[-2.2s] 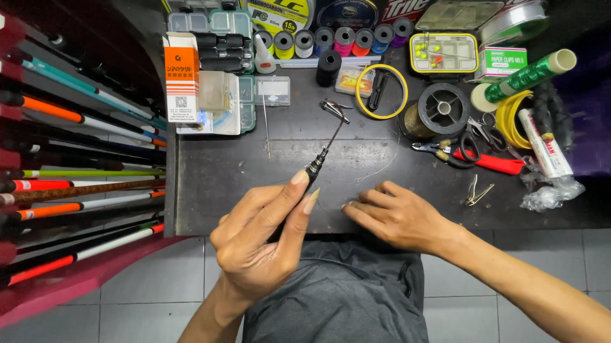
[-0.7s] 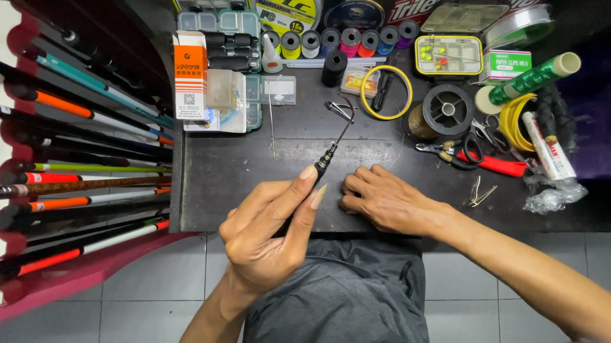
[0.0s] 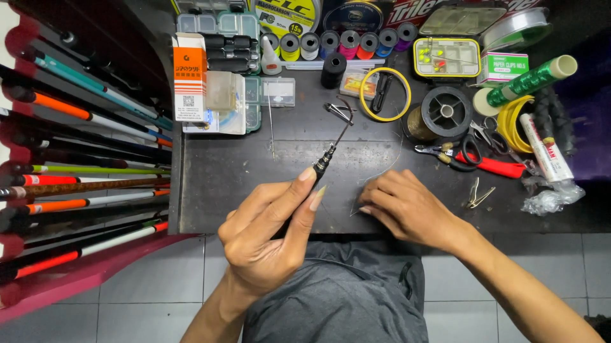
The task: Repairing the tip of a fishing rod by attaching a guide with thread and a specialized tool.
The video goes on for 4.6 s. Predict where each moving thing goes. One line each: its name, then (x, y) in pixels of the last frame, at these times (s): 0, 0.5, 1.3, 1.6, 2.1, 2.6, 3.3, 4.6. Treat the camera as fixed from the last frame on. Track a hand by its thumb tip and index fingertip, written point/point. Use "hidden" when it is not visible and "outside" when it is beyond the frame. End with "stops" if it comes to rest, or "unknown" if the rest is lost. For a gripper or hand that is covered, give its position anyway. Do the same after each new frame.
black telescopic fishing rod tip: (323, 163) (317, 163) (311, 165) (311, 165) (355, 185) (387, 184) (384, 186) (373, 175)
thin piece of fishing line: (357, 205) (367, 206) (366, 218) (366, 222) (426, 197) (385, 222) (408, 195) (414, 193)
left hand: (317, 193)/(309, 175) (312, 192)/(303, 175) (305, 196)/(296, 178) (305, 196)/(296, 178) (346, 209)/(343, 190) (401, 233)/(373, 193) (368, 212)/(371, 194) (355, 202)/(360, 184)
right hand: (363, 210)/(364, 205) (381, 213)/(384, 205) (364, 236)/(359, 227) (364, 238)/(368, 229) (453, 203)/(483, 189) (387, 233)/(416, 218) (411, 196)/(427, 196) (433, 202)/(434, 197)

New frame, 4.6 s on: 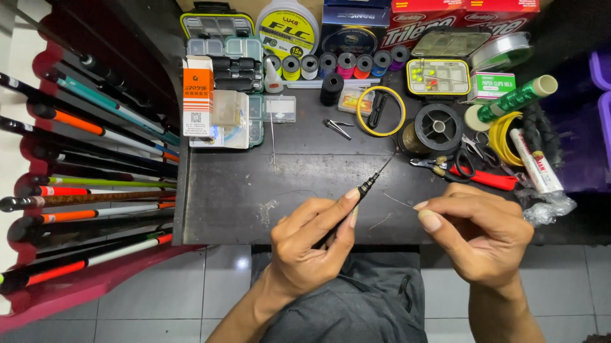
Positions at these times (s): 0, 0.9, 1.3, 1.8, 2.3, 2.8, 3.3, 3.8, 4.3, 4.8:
black telescopic fishing rod tip: (367, 186) (386, 204) (376, 198) (375, 196) (377, 195) (384, 202) (385, 207) (383, 205) (379, 198) (365, 196)
thin piece of fishing line: (406, 203) (333, 198) (370, 234) (370, 227) (382, 214) (382, 214) (383, 217) (384, 220) (386, 223) (364, 227)
left hand: (351, 212)/(354, 195) (376, 240)/(373, 213) (393, 261)/(361, 207) (354, 225)/(359, 205) (357, 223)/(365, 206) (359, 224)/(376, 211) (363, 226)/(376, 211) (363, 226)/(376, 211) (359, 224)/(365, 208) (334, 244)/(352, 206)
right hand: (424, 211)/(425, 207) (341, 209)/(345, 214) (382, 239)/(383, 243) (381, 229)/(378, 228) (395, 212)/(402, 205) (394, 206)/(398, 198) (385, 197)/(405, 205) (384, 185)/(410, 203) (406, 225)/(403, 219) (390, 237)/(359, 221)

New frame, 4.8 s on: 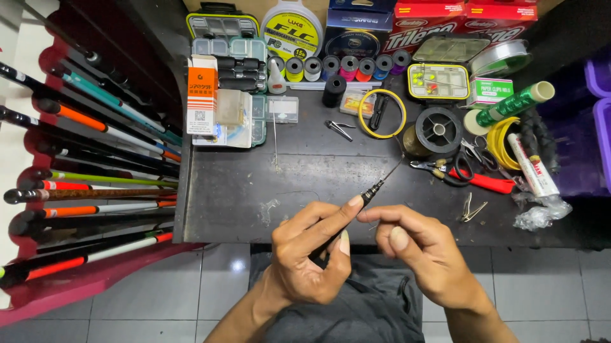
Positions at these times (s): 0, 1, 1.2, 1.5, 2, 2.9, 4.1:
black telescopic fishing rod tip: (369, 193) (376, 195) (379, 196) (381, 196) (383, 200) (379, 193) (392, 204)
thin piece of fishing line: (368, 224) (400, 216) (402, 215) (401, 213) (403, 215) (407, 221) (409, 220)
left hand: (338, 240)/(357, 203) (366, 229)/(362, 200) (366, 229)/(366, 198) (368, 226)/(371, 186) (373, 229)/(367, 224) (372, 225)/(367, 209) (373, 228)/(386, 222)
right hand: (394, 234)/(362, 219) (438, 224)/(429, 224) (439, 222)/(431, 219) (435, 219)/(427, 219) (437, 219)/(429, 219) (448, 234)/(440, 235) (438, 226)/(429, 227)

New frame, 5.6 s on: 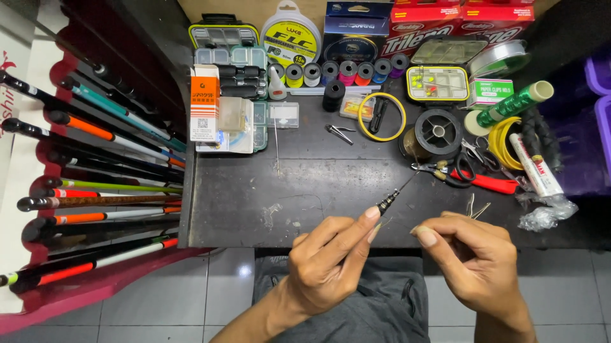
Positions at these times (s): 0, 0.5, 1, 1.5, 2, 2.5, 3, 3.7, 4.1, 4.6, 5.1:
black telescopic fishing rod tip: (385, 203) (384, 212) (389, 215) (394, 218) (383, 210) (379, 208) (351, 196) (355, 197) (355, 197) (356, 195) (325, 186)
thin piece of fishing line: (398, 223) (388, 225) (402, 193) (410, 200) (400, 220) (407, 216) (403, 222) (404, 231) (403, 240) (403, 222) (392, 192)
left hand: (370, 227)/(373, 212) (370, 231)/(373, 220) (373, 232)/(378, 221) (377, 237)/(382, 224) (364, 229)/(371, 219) (356, 227)/(367, 218) (336, 216)/(340, 206) (345, 220)/(346, 206) (344, 223)/(344, 207) (348, 223)/(346, 205) (320, 217)/(315, 198)
right hand: (422, 232)/(419, 240) (418, 218)/(406, 170) (426, 169)/(433, 175) (435, 192)/(435, 190) (434, 227)/(436, 225) (451, 221)/(445, 215) (464, 244)/(463, 241) (463, 266)/(465, 261) (459, 278)/(462, 273) (458, 244)/(457, 242) (463, 183)/(449, 190)

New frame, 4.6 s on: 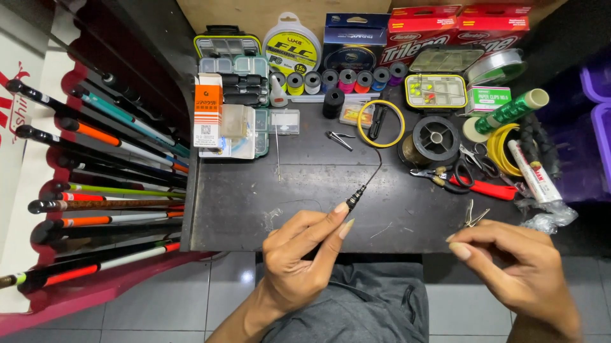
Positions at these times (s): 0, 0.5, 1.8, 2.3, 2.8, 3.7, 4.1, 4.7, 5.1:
black telescopic fishing rod tip: (354, 198) (324, 190) (358, 204) (373, 198) (368, 186) (371, 199) (374, 201) (379, 204) (384, 210)
thin piece of fishing line: (401, 226) (391, 196) (380, 226) (415, 224) (417, 222) (415, 223) (421, 218) stops
left hand: (347, 225)/(344, 208) (319, 219)/(314, 201) (349, 231)/(348, 214) (364, 231)/(361, 208) (355, 214)/(357, 197) (355, 230)/(361, 200) (368, 235)/(351, 229) (375, 237)/(360, 229) (372, 243)/(360, 243)
right hand: (455, 248)/(455, 246) (462, 188)/(448, 195) (417, 240)/(405, 242) (475, 239)/(469, 236) (474, 246)/(480, 238) (465, 236)/(468, 232) (464, 237)/(468, 231) stops

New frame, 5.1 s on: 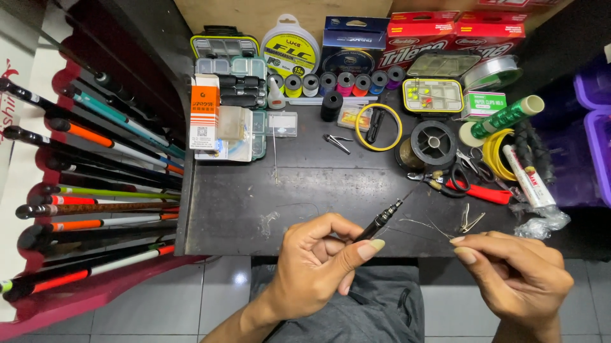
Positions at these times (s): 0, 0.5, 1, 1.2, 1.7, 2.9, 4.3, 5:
black telescopic fishing rod tip: (385, 216) (382, 210) (380, 207) (383, 205) (352, 203) (353, 205) (367, 210) (378, 223)
thin piece of fishing line: (423, 224) (422, 228) (417, 227) (417, 230) (372, 219) (360, 231) (372, 226) (383, 237)
left hand: (372, 249)/(360, 250) (374, 240)/(369, 230) (368, 232)/(360, 211) (367, 232)/(368, 214) (337, 229)/(339, 213) (341, 232)/(341, 216) (350, 233)/(356, 220) (364, 255)/(365, 232)
right hand: (459, 245)/(463, 240) (461, 246)/(465, 243) (456, 242)/(457, 242) (455, 244)/(458, 240) (421, 234)/(407, 203) (376, 260)/(352, 253) (402, 228)/(398, 184) (413, 238)/(416, 168)

